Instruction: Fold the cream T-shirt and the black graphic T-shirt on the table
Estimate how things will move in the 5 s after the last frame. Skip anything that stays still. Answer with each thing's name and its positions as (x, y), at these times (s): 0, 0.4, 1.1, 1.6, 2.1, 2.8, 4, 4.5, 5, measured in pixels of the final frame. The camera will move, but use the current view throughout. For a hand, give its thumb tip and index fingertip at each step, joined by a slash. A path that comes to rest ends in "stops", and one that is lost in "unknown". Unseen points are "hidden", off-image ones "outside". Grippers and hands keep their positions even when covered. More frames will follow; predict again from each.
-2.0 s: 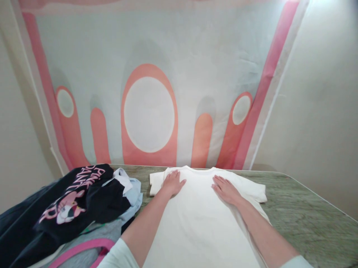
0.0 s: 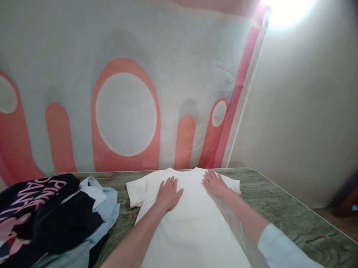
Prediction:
cream T-shirt: (189, 218) (189, 218) (189, 218) (195, 220) (179, 215) (192, 226) (204, 235) (196, 232) hidden
right hand: (203, 181)/(205, 174) (223, 183)/(224, 178) (226, 221)/(225, 203) (239, 187)/(242, 184) (226, 184)/(230, 183) (202, 182)/(201, 171) outside (218, 216)/(212, 206) unknown

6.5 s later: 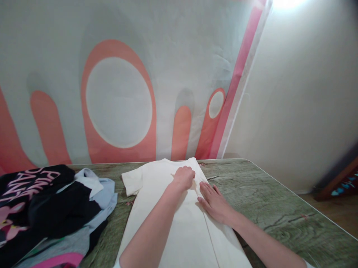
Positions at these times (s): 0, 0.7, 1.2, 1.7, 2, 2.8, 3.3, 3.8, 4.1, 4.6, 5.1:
cream T-shirt: (184, 214) (182, 216) (184, 215) (184, 214) (183, 213) (172, 202) (171, 204) (171, 205) (174, 208) (176, 215) (176, 215)
left hand: (190, 181)/(192, 180) (194, 188)/(194, 187) (192, 184)/(191, 186) (196, 184)/(195, 175) (192, 183)/(192, 175) (187, 182)/(185, 174) (187, 182)/(185, 175) (185, 180)/(183, 173) (184, 179)/(181, 173) (180, 177)/(178, 172) (177, 177)/(175, 171)
right hand: (200, 199)/(199, 185) (199, 202)/(197, 191) (201, 196)/(198, 194) (202, 196)/(200, 184) (203, 197)/(202, 185) (189, 152)/(188, 156) (190, 156)/(193, 159) (193, 169)/(189, 164) (190, 169)/(190, 163) (195, 172)/(193, 166) (199, 178)/(199, 171)

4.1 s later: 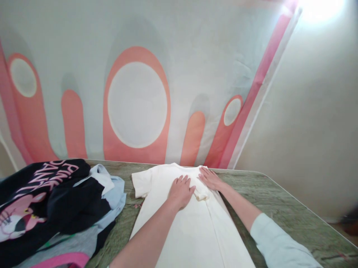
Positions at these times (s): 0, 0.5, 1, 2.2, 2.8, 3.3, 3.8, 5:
cream T-shirt: (189, 220) (191, 228) (191, 228) (191, 228) (191, 228) (191, 228) (188, 226) (178, 220)
left hand: (194, 186)/(191, 179) (190, 184)/(188, 177) (187, 183)/(185, 176) (202, 190)/(205, 183) (220, 205)/(222, 197) (214, 203)/(215, 195) (182, 210)/(185, 200) (146, 171)/(136, 170)
right hand: (200, 175)/(200, 169) (205, 180)/(203, 173) (211, 187)/(210, 179) outside/(225, 243) (227, 228)/(219, 208) (243, 262)/(228, 232) (213, 178)/(217, 172) (191, 194)/(191, 184)

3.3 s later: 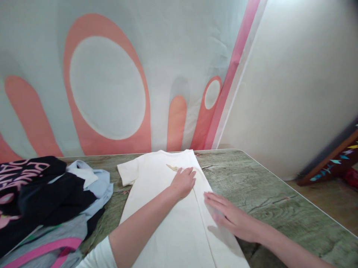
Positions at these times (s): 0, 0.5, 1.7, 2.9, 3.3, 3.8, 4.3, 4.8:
cream T-shirt: (179, 212) (176, 202) (168, 199) (176, 195) stops
left hand: (195, 180)/(197, 173) (167, 190)/(170, 181) (130, 162)/(119, 163) (169, 156)/(168, 151) (176, 155)/(174, 149) (153, 157)/(152, 154) (155, 149)/(154, 147) (155, 158)/(158, 156)
right hand: (215, 217)/(205, 200) (196, 160)/(200, 154) (176, 176)/(176, 168) (175, 179)/(174, 171) (175, 178)/(174, 173) (179, 177)/(177, 172) (179, 171)/(175, 170) (179, 177)/(173, 170)

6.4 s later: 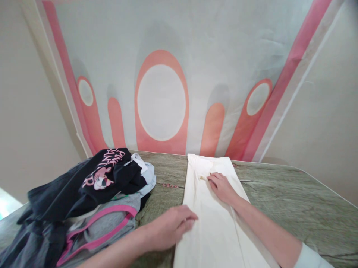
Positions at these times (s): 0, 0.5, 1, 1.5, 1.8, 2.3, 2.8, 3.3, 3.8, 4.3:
cream T-shirt: (215, 211) (212, 206) (212, 206) (212, 206) (214, 205) (213, 205) (212, 205) (211, 204) (213, 204) (217, 197)
left hand: (194, 224)/(201, 226) (195, 186)/(196, 177) (195, 183)/(196, 176) (190, 180)/(192, 174) (191, 181)/(192, 174) (193, 180)/(193, 174) (193, 181)/(194, 176) (198, 190)/(203, 182) (204, 200)/(200, 184) (230, 240)/(224, 213)
right hand: (212, 182)/(207, 179) (209, 182)/(205, 177) (210, 183)/(203, 179) (213, 179)/(209, 174) (213, 167)/(215, 162) (211, 165)/(208, 163) (213, 169)/(209, 168) (214, 165)/(212, 166) (203, 173)/(206, 165) (201, 176)/(200, 165)

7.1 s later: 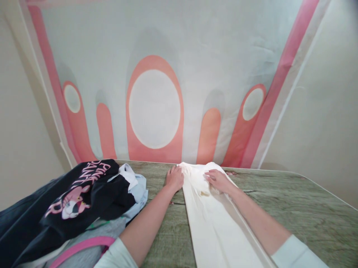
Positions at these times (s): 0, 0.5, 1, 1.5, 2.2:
left hand: (183, 174)/(183, 170) (184, 176)/(183, 169) (185, 176)/(183, 170) (189, 178)/(187, 170) (193, 180)/(193, 172)
right hand: (207, 177)/(205, 174) (207, 177)/(202, 174) (210, 176)/(209, 178) (206, 182)/(205, 183) (210, 200)/(202, 203)

